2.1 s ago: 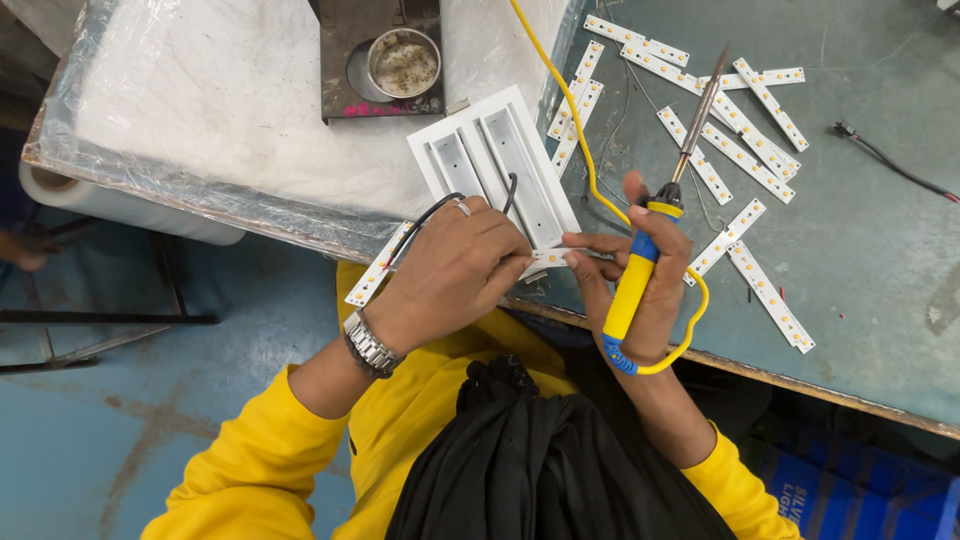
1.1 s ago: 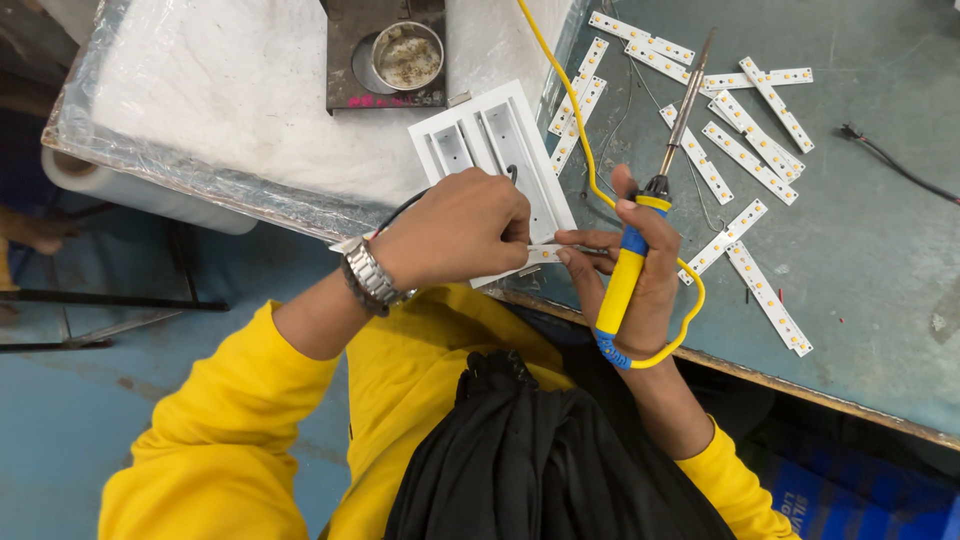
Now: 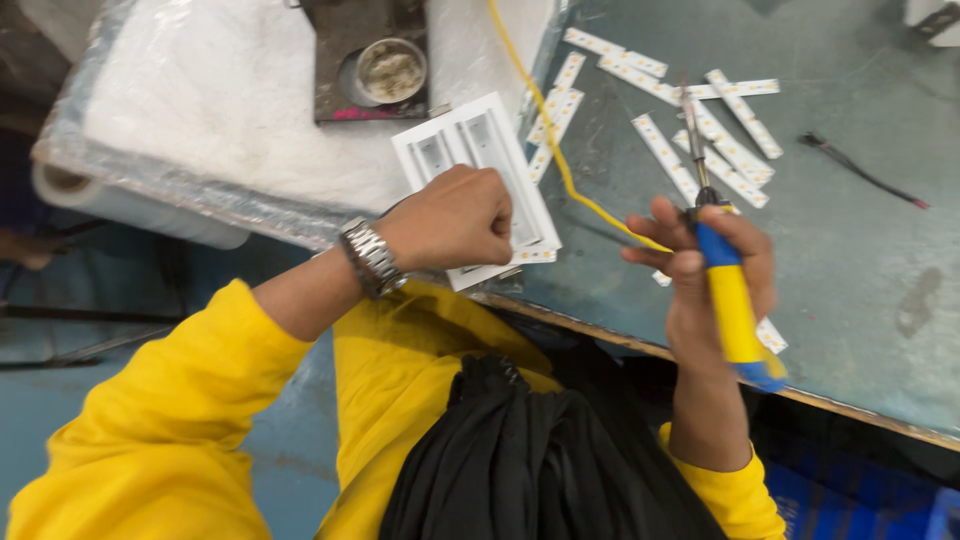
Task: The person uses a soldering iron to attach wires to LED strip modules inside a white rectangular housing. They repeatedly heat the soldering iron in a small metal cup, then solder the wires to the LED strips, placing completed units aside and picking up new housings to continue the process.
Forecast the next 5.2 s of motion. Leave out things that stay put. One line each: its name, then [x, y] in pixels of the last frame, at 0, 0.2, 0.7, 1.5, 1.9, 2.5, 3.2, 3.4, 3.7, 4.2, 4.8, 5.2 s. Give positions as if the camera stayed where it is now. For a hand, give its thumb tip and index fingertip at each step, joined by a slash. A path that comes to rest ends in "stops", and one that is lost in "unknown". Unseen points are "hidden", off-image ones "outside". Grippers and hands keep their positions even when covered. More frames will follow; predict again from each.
yellow and blue soldering iron: [723, 270] [877, 283] [864, 288] [825, 300] [845, 294] [836, 269] [744, 327] [726, 332] [710, 339] [685, 365] [670, 391] [654, 389]
right hand: [686, 257]/[705, 224] [877, 297]/[859, 240] [819, 269]/[811, 266] [785, 279]/[779, 268] [818, 280]/[808, 270] [864, 261]/[827, 254] [708, 312]/[699, 296] [685, 317]/[683, 296] [666, 323]/[669, 300] [638, 338]/[641, 314] [632, 360]/[635, 337] [615, 356]/[617, 338]

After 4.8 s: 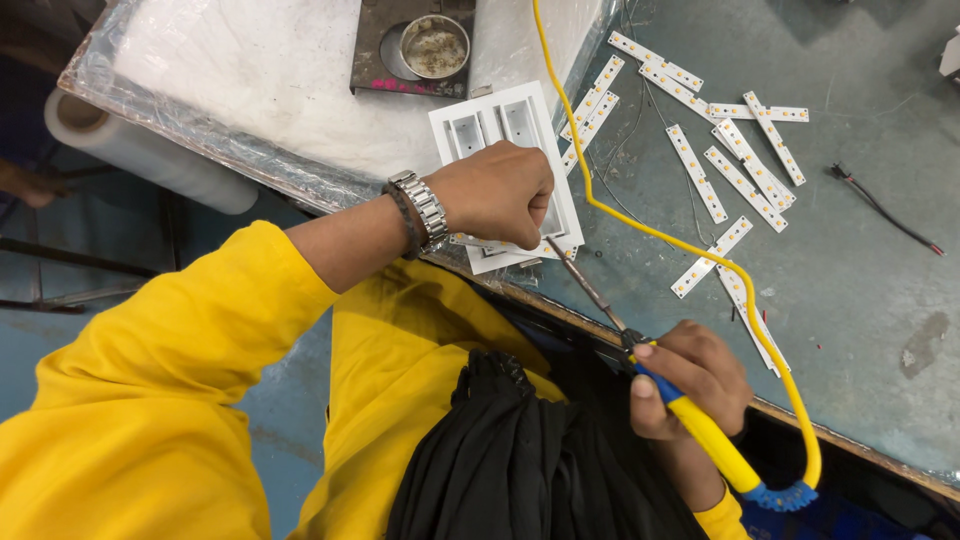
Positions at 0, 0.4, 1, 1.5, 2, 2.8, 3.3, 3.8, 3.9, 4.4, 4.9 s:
yellow and blue soldering iron: [678, 405] [661, 401] [664, 409] [660, 403] [648, 407] [651, 407] [636, 413] [660, 413] [666, 410] [763, 13] outside
long white LED strip: [540, 251] [539, 250] [540, 249] [539, 251] [539, 249] [539, 249] [539, 249] [540, 249] [539, 249] [563, 252] [558, 273]
left hand: [522, 237]/[514, 226] [522, 239]/[514, 226] [522, 236]/[513, 224] [522, 239]/[513, 227] [523, 237]/[514, 224] [523, 238]/[514, 226] [523, 238]/[513, 224] [522, 234]/[513, 225] [523, 234]/[514, 225] [543, 241]/[536, 231] [533, 233]/[545, 226]
right hand: [641, 369]/[647, 347] [624, 364]/[628, 346] [623, 369]/[628, 349] [623, 365]/[626, 349] [612, 369]/[615, 352] [615, 369]/[617, 351] [601, 373]/[606, 356] [627, 370]/[633, 353] [634, 370]/[642, 349] [701, 1]/outside outside

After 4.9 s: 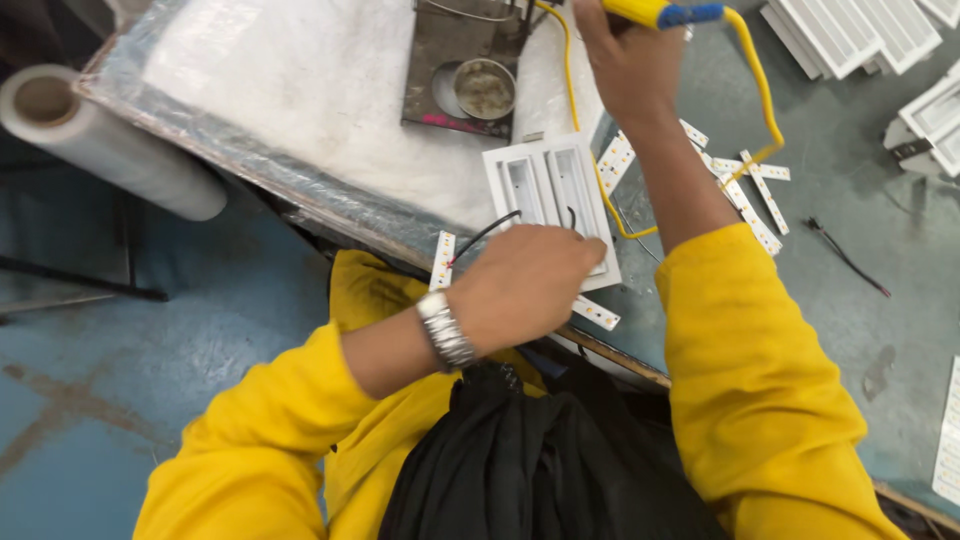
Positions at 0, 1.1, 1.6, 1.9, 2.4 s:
yellow and blue soldering iron: [633, 8] hidden [583, 8] stops
long white LED strip: [588, 309] [566, 299] [566, 299] [566, 299] [564, 311]
short white LED strip: [442, 261] [442, 261] [447, 268] [449, 265] [451, 283]
left hand: [566, 270]/[577, 264] [413, 244]/[415, 224] [433, 269]/[450, 257] [416, 260]/[438, 231] [431, 292]/[465, 243]
right hand: outside/[592, 22] [547, 38]/[549, 69] [613, 198]/[620, 152] [600, 203]/[606, 170] [570, 201]/[593, 171]

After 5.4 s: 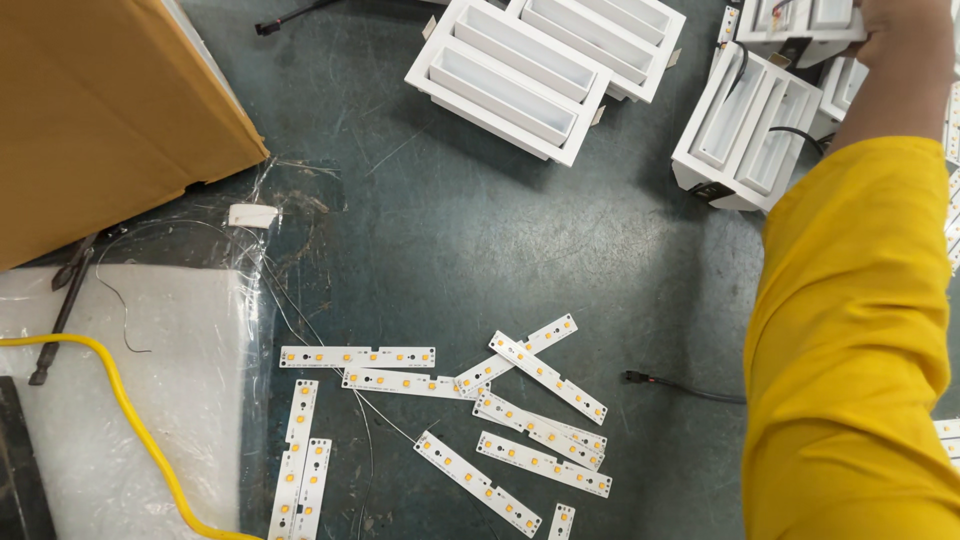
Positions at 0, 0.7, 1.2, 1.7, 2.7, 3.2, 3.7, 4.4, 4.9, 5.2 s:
white light housing: [843, 87] [843, 87] [835, 94] [958, 68] outside outside outside outside [210, 518] outside
black connector cable: [690, 390] [690, 390] [690, 390] [690, 390] [633, 371] [732, 462] outside outside outside outside
right hand: outside outside [807, 162]/[836, 116] [893, 208]/[933, 173] [641, 367]/[633, 341] [811, 461]/[829, 435] outside outside outside outside

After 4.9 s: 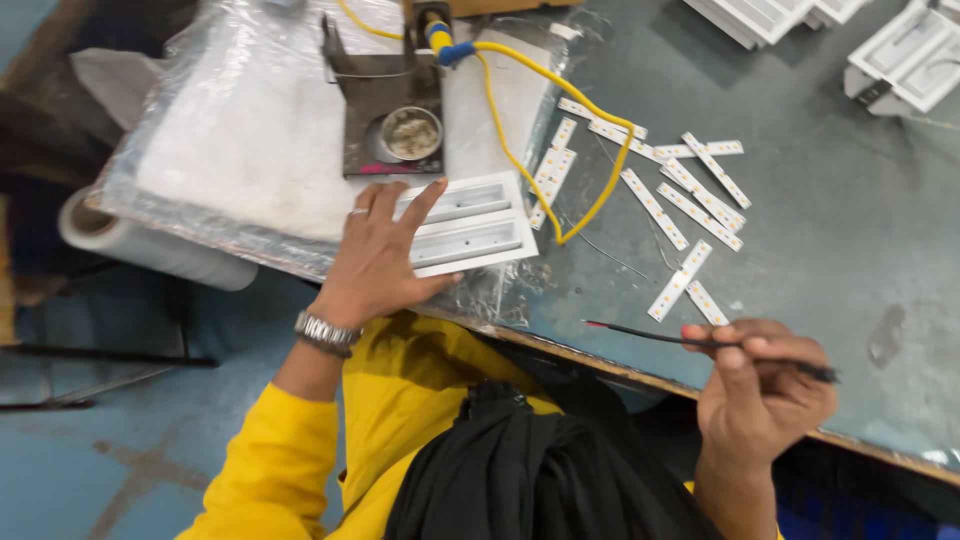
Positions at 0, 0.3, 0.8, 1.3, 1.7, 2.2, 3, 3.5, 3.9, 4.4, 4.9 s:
white light housing: [458, 225] [482, 243] [509, 306] [491, 296] [477, 294] [464, 294] [453, 301] [465, 311] [461, 312] [464, 317] [456, 305]
black connector cable: [705, 343] [749, 367] [680, 382] [629, 386] [580, 357] [561, 346] [551, 327] [568, 349] [565, 359] [561, 338] [539, 328]
left hand: [454, 280]/[439, 185] [456, 289]/[466, 226] [436, 311]/[548, 302] [427, 303]/[533, 296] [408, 297]/[521, 298] [398, 307]/[500, 298] [400, 331]/[470, 294] [417, 354]/[478, 326] [425, 362]/[469, 334] [433, 344]/[468, 318] [459, 327]/[480, 304]
right hand: [732, 345]/[752, 346] [763, 365]/[804, 379] [675, 376]/[728, 391] [617, 377]/[656, 402] [576, 354]/[603, 372] [560, 351]/[589, 371] [557, 353]/[574, 363] [557, 346]/[567, 337] [545, 360]/[558, 336] [558, 350]/[567, 348] [553, 358]/[556, 346]

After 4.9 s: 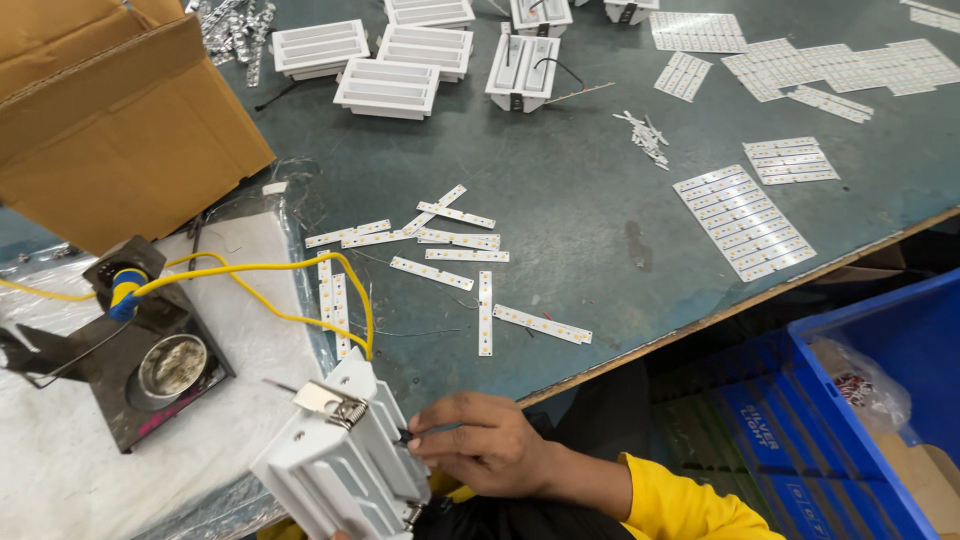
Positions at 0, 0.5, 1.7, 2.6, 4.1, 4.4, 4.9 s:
white light housing: [348, 457] [443, 486] [284, 480] [298, 438] [310, 354] stops
black connector cable: [405, 436] hidden [339, 408] [312, 363] [236, 316] stops
left hand: [361, 477]/[374, 436] [391, 483]/[412, 454] [228, 477]/[296, 445] [283, 477]/[232, 457] [216, 393]/[192, 380] stops
right hand: [435, 450]/[423, 442] [427, 429]/[382, 384] [344, 399]/[336, 405] [304, 354]/[303, 355] [226, 322]/[241, 315] stops

